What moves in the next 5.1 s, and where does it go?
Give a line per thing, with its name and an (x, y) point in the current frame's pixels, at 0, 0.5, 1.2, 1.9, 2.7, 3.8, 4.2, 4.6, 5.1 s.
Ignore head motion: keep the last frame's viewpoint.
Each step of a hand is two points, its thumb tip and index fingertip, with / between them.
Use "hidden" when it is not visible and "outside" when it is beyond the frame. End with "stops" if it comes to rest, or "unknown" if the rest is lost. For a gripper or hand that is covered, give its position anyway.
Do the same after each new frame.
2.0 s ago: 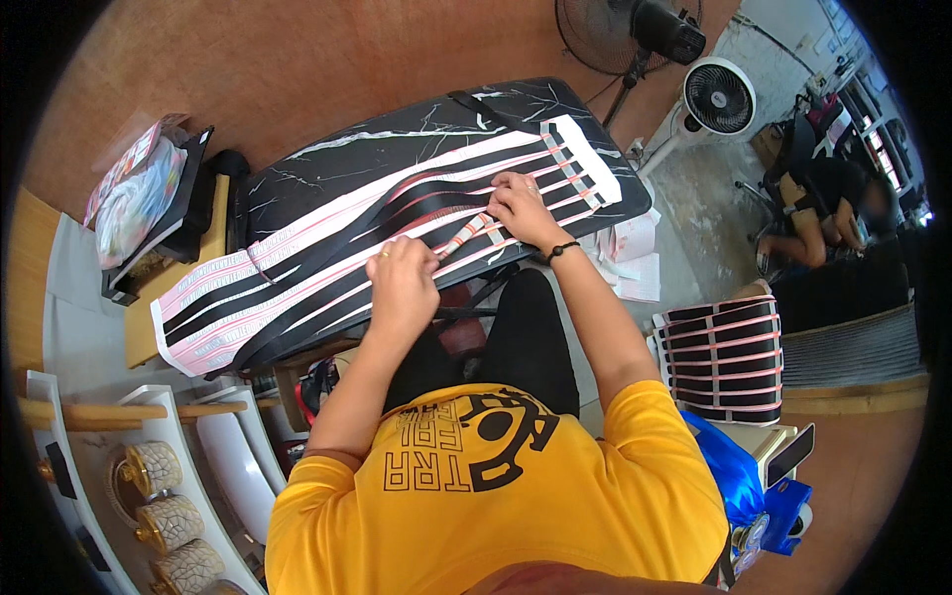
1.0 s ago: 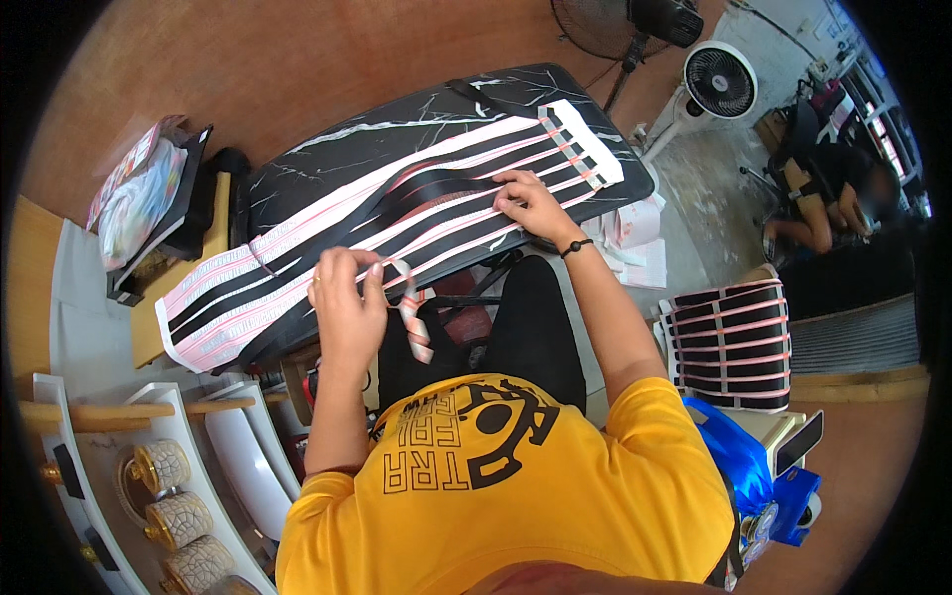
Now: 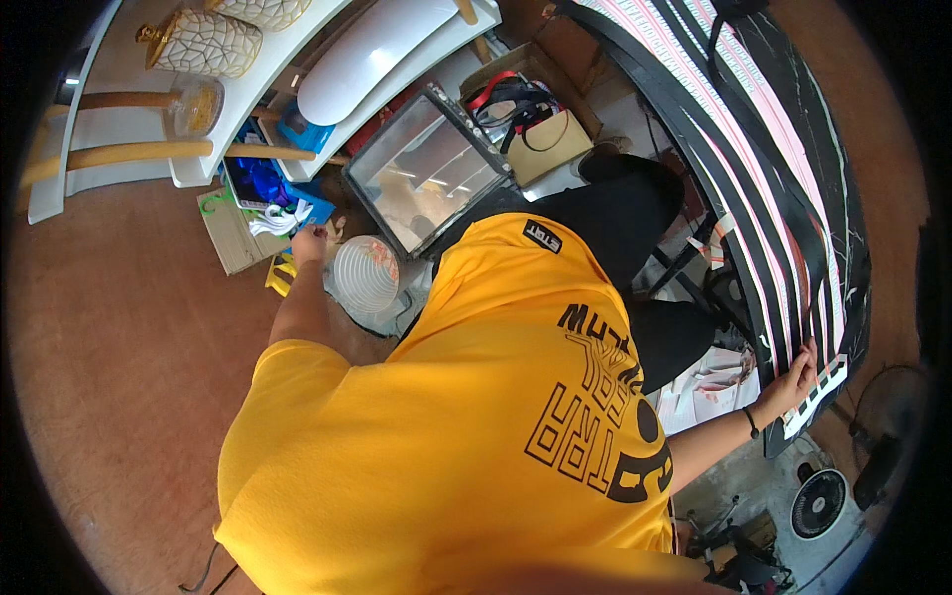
pink printed transfer paper sheet: (773, 171) (773, 171) (773, 171) (763, 158) (778, 198) (779, 254) (776, 244) (781, 250) (785, 251)
bunch of black and red lanyard ribbons: (781, 186) (781, 186) (781, 186) (781, 186) (781, 186) (780, 256) (781, 250) (781, 250) (788, 256)
red-stained tape strip: (333, 231) (350, 274) (339, 280) hidden hidden hidden hidden hidden hidden
red-stained tape strip: (811, 390) (811, 390) (811, 390) (811, 390) (811, 390) (832, 354) (823, 353) (824, 358) (827, 363)
left hand: (323, 233)/(322, 229) (335, 273)/(328, 275) (339, 286)/(324, 287) (511, 51)/(499, 48) (782, 140)/(796, 114) (837, 347)/(831, 338) (832, 353)/(832, 343) (836, 345)/(835, 336) (841, 346)/(842, 341)
right hand: (808, 354)/(802, 347) (808, 356)/(805, 346) (807, 356)/(804, 350) (803, 370)/(807, 366) (821, 377)/(825, 380) (828, 345)/(824, 356) (825, 343)/(822, 350) (829, 351)/(826, 355) (833, 360)/(833, 360)

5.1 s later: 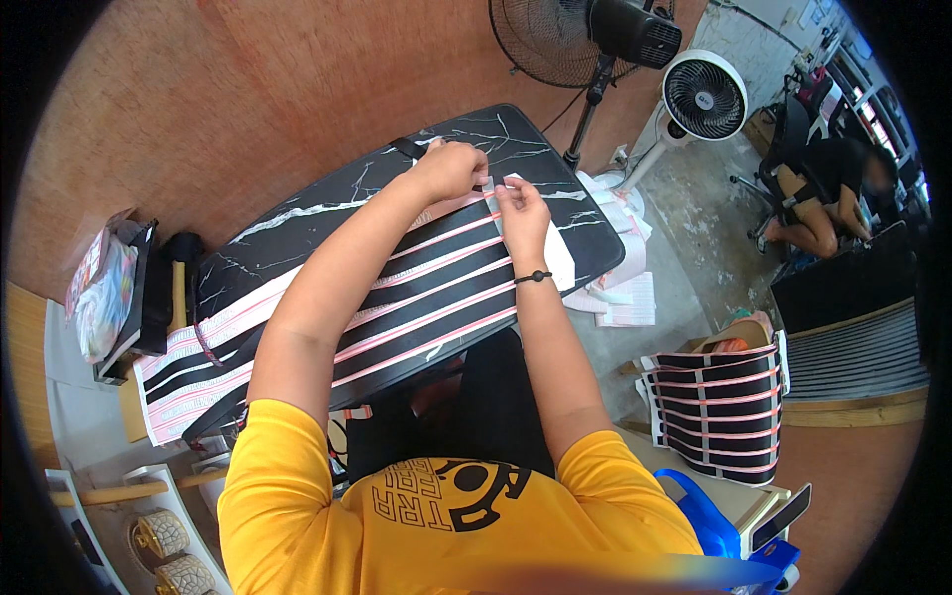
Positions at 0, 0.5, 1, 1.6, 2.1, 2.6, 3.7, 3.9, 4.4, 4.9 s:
pink printed transfer paper sheet: (375, 300) (375, 299) (380, 297) (400, 296) (320, 292) (346, 302) (344, 317) (348, 315) (345, 318) (343, 321)
bunch of black and red lanyard ribbons: (394, 275) (395, 274) (395, 271) (325, 284) (335, 280) (347, 280) (353, 284) (355, 285) (351, 296) (351, 299)
red-stained tape strip: (494, 208) (494, 206) (498, 209) (495, 205) (497, 213) (490, 241) (525, 266) (522, 268) (528, 275) (525, 279)
left hand: (480, 180)/(478, 177) (484, 182)/(481, 176) (435, 141)/(445, 133) (499, 189)/(483, 170) (483, 215)/(490, 197) (457, 259)/(464, 241) (474, 252)/(467, 249) (472, 264)/(475, 255) (468, 262)/(463, 253) (472, 261)/(462, 255)
right hand: (498, 189)/(502, 183) (502, 191)/(506, 184) (496, 199)/(507, 187) (506, 193)/(503, 185) (510, 191)/(511, 181) (511, 182)/(510, 179) (549, 207)/(554, 199) (528, 226)/(535, 228) (548, 201)/(548, 204) (548, 233)/(555, 239)

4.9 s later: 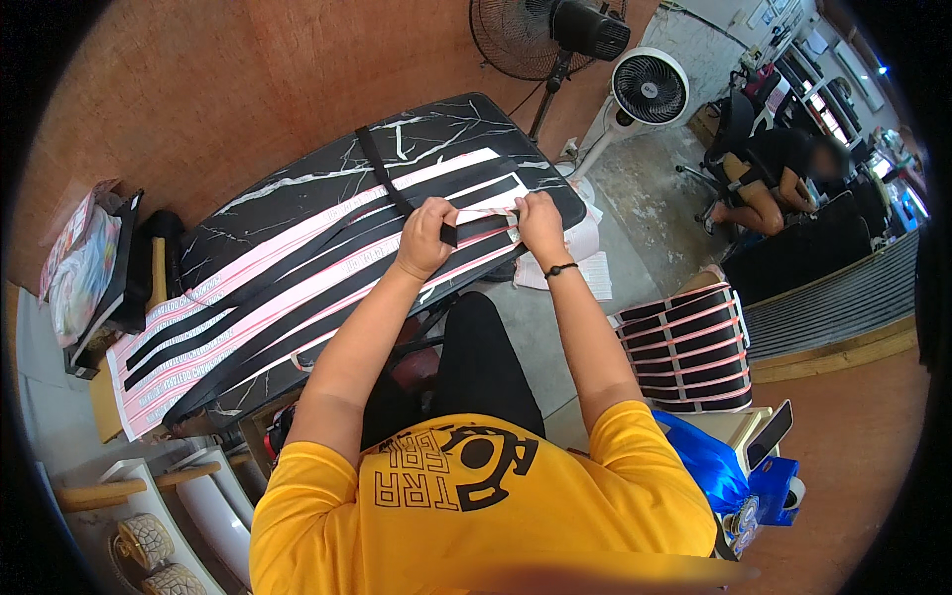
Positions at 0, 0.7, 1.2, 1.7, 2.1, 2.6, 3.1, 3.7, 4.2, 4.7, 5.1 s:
red-stained tape strip: (507, 222) (500, 220) (490, 224) (534, 262) hidden hidden hidden hidden hidden hidden hidden
left hand: (457, 213)/(450, 206) (450, 209)/(444, 201) (457, 218)/(449, 205) (461, 209)/(455, 178) (457, 224)/(468, 198) (455, 223)/(465, 201) (452, 188)/(451, 187) stops
right hand: (517, 197)/(523, 204) (532, 186)/(531, 187) (507, 235)/(506, 223) (554, 273)/(548, 267) (551, 190)/(553, 187) (507, 188)/(526, 184) (508, 216)/(525, 197) (509, 189)/(523, 184) (504, 167)/(506, 162) (495, 169)/(500, 158) (495, 170)/(498, 158)

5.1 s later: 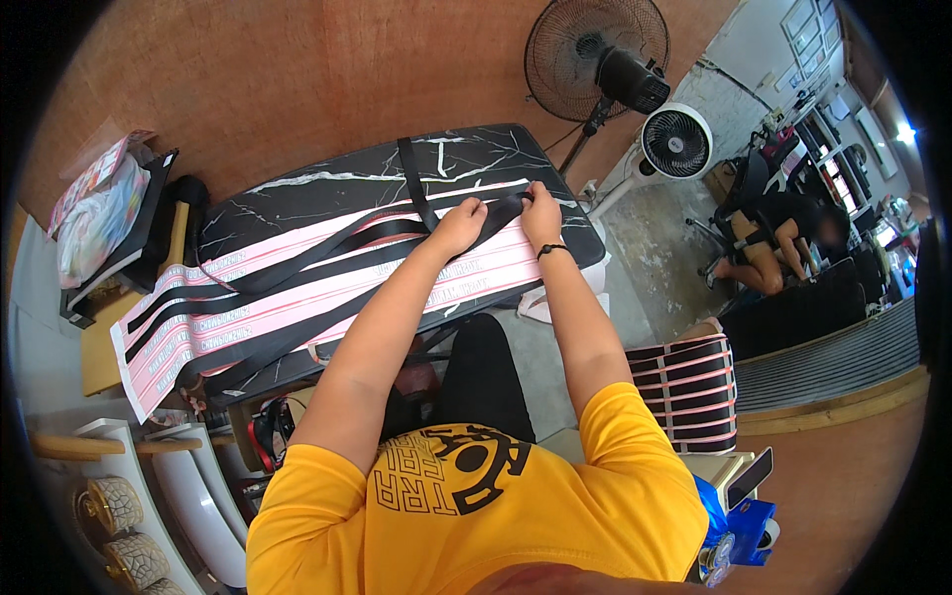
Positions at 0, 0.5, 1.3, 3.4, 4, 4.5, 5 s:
bunch of black and red lanyard ribbons: (354, 256) (355, 258) (415, 224) (179, 190) (530, 156) (667, 494) (627, 543)
left hand: (485, 205)/(479, 208) (485, 206)/(478, 204) (518, 125)/(507, 97) (169, 285)/(163, 257) (204, 231)/(219, 202) (510, 320)/(549, 328) (566, 394)/(585, 393)
right hand: (526, 201)/(530, 190) (525, 200)/(530, 193) (469, 178)/(480, 109) unknown

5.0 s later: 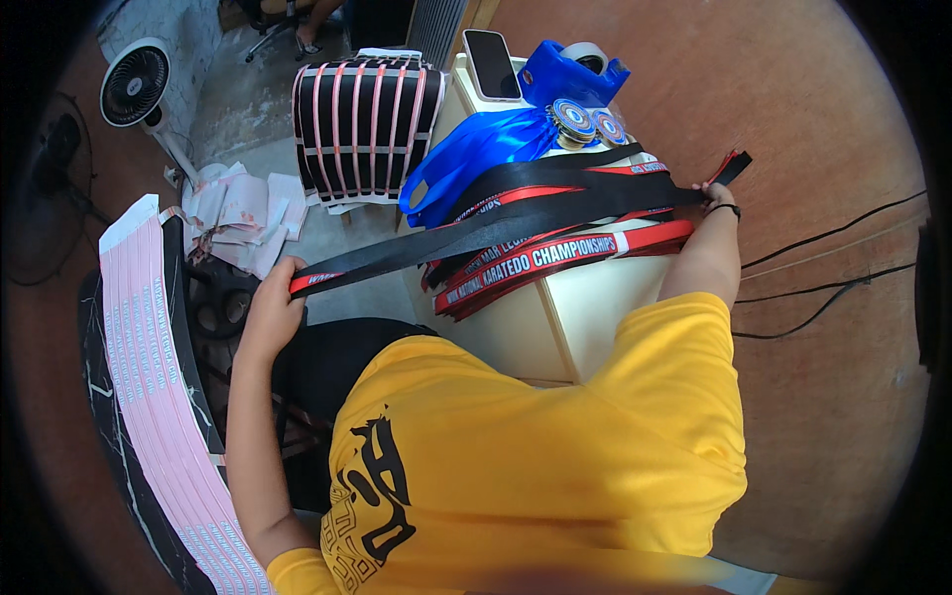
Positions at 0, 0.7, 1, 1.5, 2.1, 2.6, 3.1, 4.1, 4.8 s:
pink printed transfer paper sheet: (156, 402) (156, 402) (156, 402) (156, 402) (180, 497) (164, 560) (177, 558) (196, 532) (201, 563)
left hand: (298, 294)/(300, 271) (395, 333)/(382, 273) (359, 324)/(328, 265) (262, 493)/(232, 495) outside (287, 592)/outside outside (253, 540)/(250, 549) (268, 572)/(239, 584)
right hand: (700, 183)/(698, 181) (686, 147)/(690, 163) (659, 52)/(670, 66) (210, 223)/(199, 195) (169, 155)/(178, 152) unknown

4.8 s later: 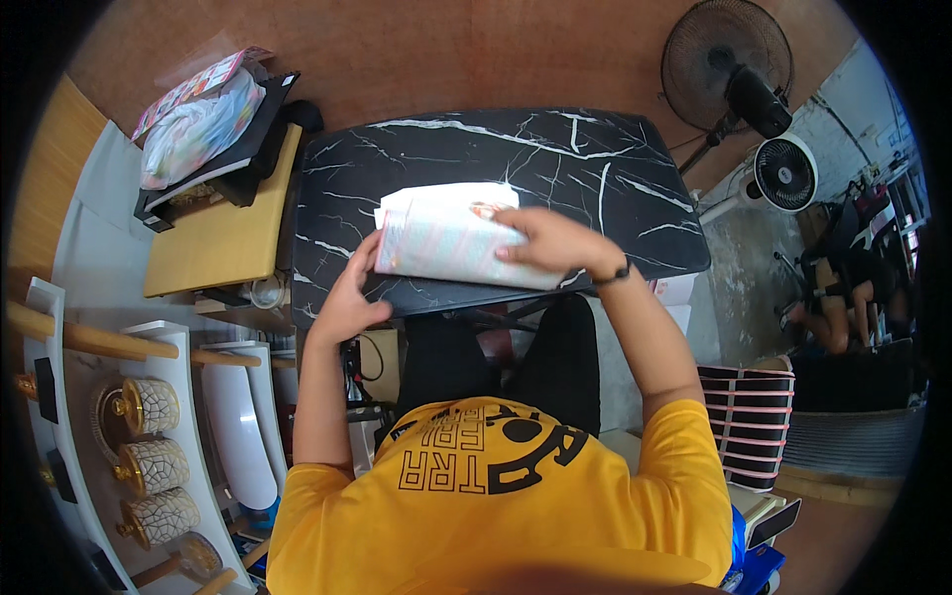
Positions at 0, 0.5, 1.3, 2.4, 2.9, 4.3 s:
pink printed transfer paper sheet: (458, 235) (443, 250) (693, 293) (706, 297) (706, 297) hidden
paper sheet with taped black ribbons: (744, 427) (744, 427) (744, 427) (744, 427) (739, 417) (726, 375)
left hand: (399, 286)/(380, 232) (395, 257)/(355, 223) (555, 280)/(544, 241) (476, 262)/(471, 229) (482, 263)/(481, 230) (688, 324)/(690, 305)
right hand: (496, 253)/(490, 232) (463, 232)/(467, 218) (647, 335)/(656, 318) (777, 366)/(792, 365) (776, 418)/(784, 421) (810, 341)/(810, 346)

